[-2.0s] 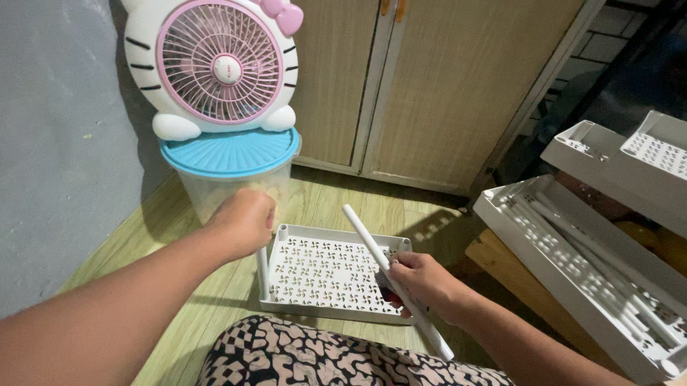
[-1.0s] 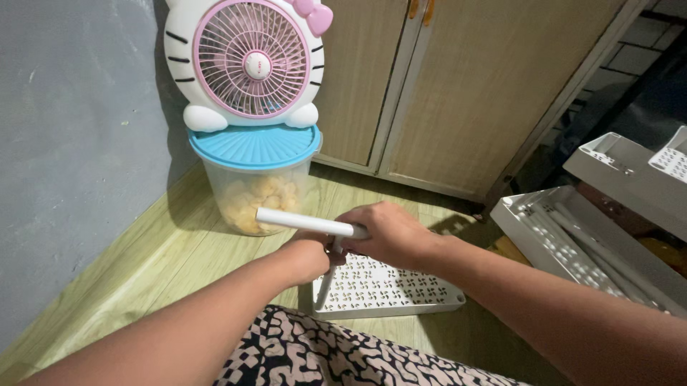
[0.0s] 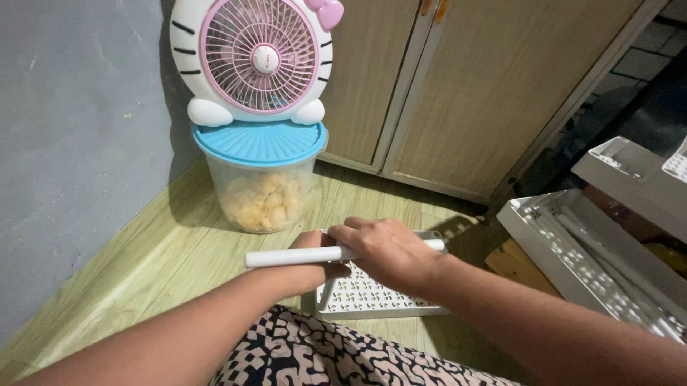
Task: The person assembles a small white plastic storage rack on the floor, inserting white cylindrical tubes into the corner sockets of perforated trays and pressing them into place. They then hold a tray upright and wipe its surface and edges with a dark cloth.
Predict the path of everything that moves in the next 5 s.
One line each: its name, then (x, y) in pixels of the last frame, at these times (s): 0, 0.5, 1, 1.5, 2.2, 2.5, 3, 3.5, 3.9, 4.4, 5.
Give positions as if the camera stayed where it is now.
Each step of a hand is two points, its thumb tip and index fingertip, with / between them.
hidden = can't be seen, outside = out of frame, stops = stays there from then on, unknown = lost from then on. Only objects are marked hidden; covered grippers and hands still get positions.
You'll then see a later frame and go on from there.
white plastic tube: (325, 292) (328, 290) (330, 289) (330, 273) hidden hidden hidden hidden hidden outside outside
white plastic tube: (343, 253) (346, 239) (336, 244) (359, 226) (435, 194) (444, 175) (456, 151) (488, 148) (503, 148) (478, 119) (471, 120)
dark gray and red cloth: hidden hidden hidden (375, 253) (435, 203) (481, 183) (541, 177) (527, 160) (512, 167) (552, 177) (544, 184)
left hand: (345, 273)/(343, 263) (346, 255)/(350, 250) (344, 269)/(347, 264) (332, 273)/(335, 270) (410, 157)/(402, 168) (410, 147)/(411, 160) (405, 125)/(406, 131) (437, 123)/(436, 118) (475, 122)/(469, 102) (430, 81)/(425, 61) (430, 82)/(426, 67)
right hand: (341, 246)/(332, 241) (351, 246)/(346, 241) (341, 258)/(350, 248) (356, 247)/(357, 237) (441, 211)/(434, 185) (477, 190)/(470, 169) (558, 193)/(533, 154) (532, 174)/(521, 131) (528, 159)/(510, 141) (573, 158)/(541, 163) (533, 193)/(561, 192)

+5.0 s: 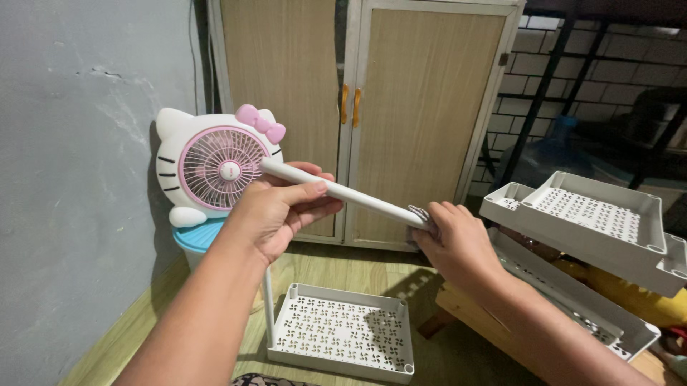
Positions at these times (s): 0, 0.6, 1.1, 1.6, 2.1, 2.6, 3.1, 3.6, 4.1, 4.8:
white plastic tube: (356, 196) (348, 193) (328, 168) (374, 225) (371, 240) (366, 239) (376, 242) (369, 244) (375, 242) (355, 250)
dark gray and red cloth: (420, 225) (397, 240) (379, 258) (375, 214) (410, 209) (428, 205) (413, 206) (377, 229) (371, 234) (352, 265)
left hand: (319, 183)/(318, 174) (322, 179)/(318, 169) (354, 181)/(352, 185) (373, 233)/(378, 234) (364, 254)/(364, 263) (351, 255)/(352, 252) (366, 239)/(372, 253) (359, 237)/(365, 252) (345, 190)/(369, 246) (344, 214)/(355, 253)
right hand: (415, 232)/(431, 228) (397, 241)/(408, 241) (387, 248)/(386, 261) (390, 241)/(382, 224) (427, 221)/(405, 205) (437, 215)/(423, 195) (423, 220)/(410, 200) (393, 248)/(376, 221) (391, 255)/(376, 228) (389, 288)/(359, 272)

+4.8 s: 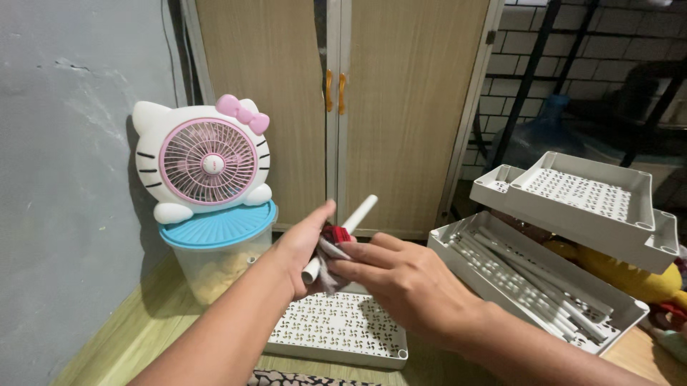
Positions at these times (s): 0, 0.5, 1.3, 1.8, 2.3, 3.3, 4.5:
white perforated tray: (337, 324) (337, 324) (337, 324) (331, 308) (330, 309) (331, 310) (325, 314)
white plastic tube: (261, 315) (261, 315) (272, 312) (262, 304) (266, 305) (264, 301) (259, 331)
white plastic tube: (340, 238) (366, 248) (408, 303) (408, 309) (391, 310) (395, 316) (347, 229)
dark gray and red cloth: (334, 253) (489, 239) (486, 255) stops
left hand: (327, 202)/(340, 241) (370, 250)/(374, 255) (292, 271)/(297, 250) (249, 278)/(254, 274) (256, 277)/(260, 276) (251, 287)/(257, 285) (251, 314)/(253, 307)
right hand: (374, 275)/(342, 260) (501, 251)/(500, 246) (433, 307)/(435, 305) (434, 306)/(433, 306) (412, 304)/(418, 305) (426, 310)/(434, 306) (492, 284)/(495, 281)

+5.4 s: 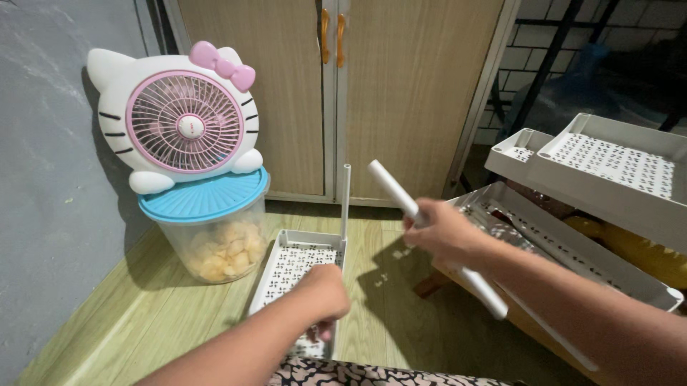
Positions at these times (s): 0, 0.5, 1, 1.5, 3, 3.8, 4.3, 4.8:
white perforated tray: (297, 287) (324, 301) (336, 315) (329, 308) stops
white plastic tube: (334, 306) (394, 305) (421, 286) (394, 236) (383, 252) stops
white plastic tube: (346, 202) (346, 202) (346, 202) (260, 223) (247, 202) stops
white plastic tube: (436, 238) (413, 263) (439, 243) (418, 208) (353, 210) (365, 197) (369, 186) (366, 179)
dark gray and red cloth: (505, 231) (505, 231) (505, 231) (505, 231) (504, 240) (382, 208) (390, 181) (380, 176)
left hand: (330, 306)/(329, 304) (371, 285)/(376, 274) (278, 248)/(286, 241) (254, 234)/(260, 204) (336, 229)/(338, 242) (339, 197)/(343, 213) (329, 191)/(336, 207) (331, 185)/(341, 202)
right hand: (407, 240)/(410, 235) (398, 283)/(412, 274) (435, 258)/(440, 254) (414, 218)/(420, 217) (506, 248)/(499, 248) (378, 212)/(363, 189) (374, 195)/(363, 180) (388, 185)/(377, 167)

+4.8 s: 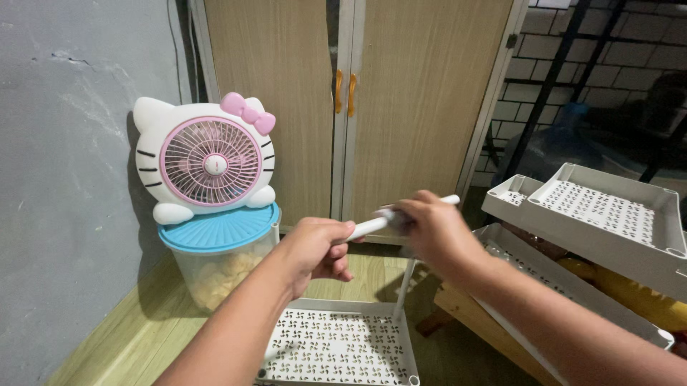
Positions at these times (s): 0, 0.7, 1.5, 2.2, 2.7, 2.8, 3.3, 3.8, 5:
white plastic tube: (381, 222) (369, 234) (395, 230) (394, 224) (369, 244) (375, 242) (361, 233) (384, 245) (441, 346)
dark gray and red cloth: (396, 221) (381, 234) (365, 253) (350, 256) (418, 231) (381, 239) (463, 230) (512, 281) (512, 281)
left hand: (350, 227)/(358, 242) (338, 228)/(346, 253) (350, 235)/(349, 260) (350, 254)/(369, 249) (328, 257)/(343, 249) (339, 249)/(352, 243) (299, 238)/(313, 236) (326, 253)/(339, 248) (335, 312)/(337, 286)
right hand: (401, 227)/(391, 211) (396, 252)/(382, 226) (385, 266)/(364, 237) (371, 265)/(350, 238) (427, 239)/(410, 225) (395, 253)/(385, 246) (472, 248)/(465, 237) (458, 229)/(446, 234) (457, 321)/(461, 322)

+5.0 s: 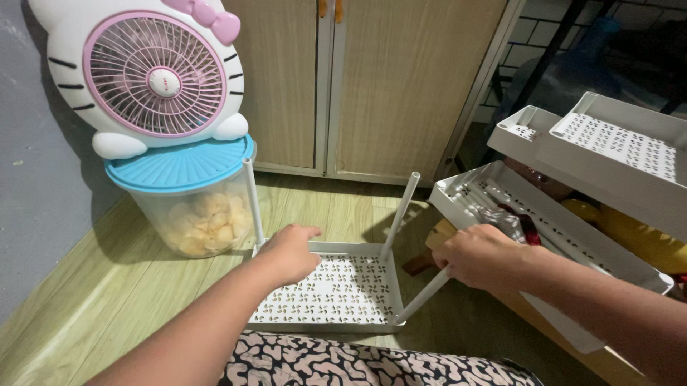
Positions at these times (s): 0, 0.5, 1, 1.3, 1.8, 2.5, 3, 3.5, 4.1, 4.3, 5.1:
white perforated tray: (325, 288) (318, 287) (316, 274) (313, 268) (316, 269) (315, 263) (333, 279) stops
white plastic tube: (254, 204) (251, 238) (247, 243) (247, 242) (246, 240) (237, 202) (246, 225) (239, 206) stops
white plastic tube: (427, 292) (416, 287) (413, 266) (405, 265) (412, 262) (408, 265) (422, 264) stops
white plastic tube: hidden hidden hidden hidden hidden hidden hidden (499, 217) (406, 196) (394, 189) (426, 181)
dark gray and red cloth: (513, 225) (513, 225) (513, 225) (513, 225) (513, 225) (513, 225) hidden hidden hidden hidden (363, 169)
left hand: (314, 260)/(318, 231) (257, 208)/(247, 156) (273, 222)/(248, 169) (281, 220)/(258, 171) (284, 223)/(260, 178) (284, 226)/(262, 183) (291, 208)/(272, 186) (303, 207)/(294, 185) (383, 203)/(379, 209) (355, 195)/(355, 211) (359, 188)/(369, 200)
right hand: (450, 270)/(453, 271) (436, 259)/(438, 261) (430, 251)/(434, 252) (422, 253)/(427, 246) (427, 248)/(425, 249) (421, 250)/(423, 247) (490, 232)/(498, 241) (498, 232)/(505, 231) (450, 203)/(442, 184) (499, 231)/(491, 208) (384, 194)/(361, 172)

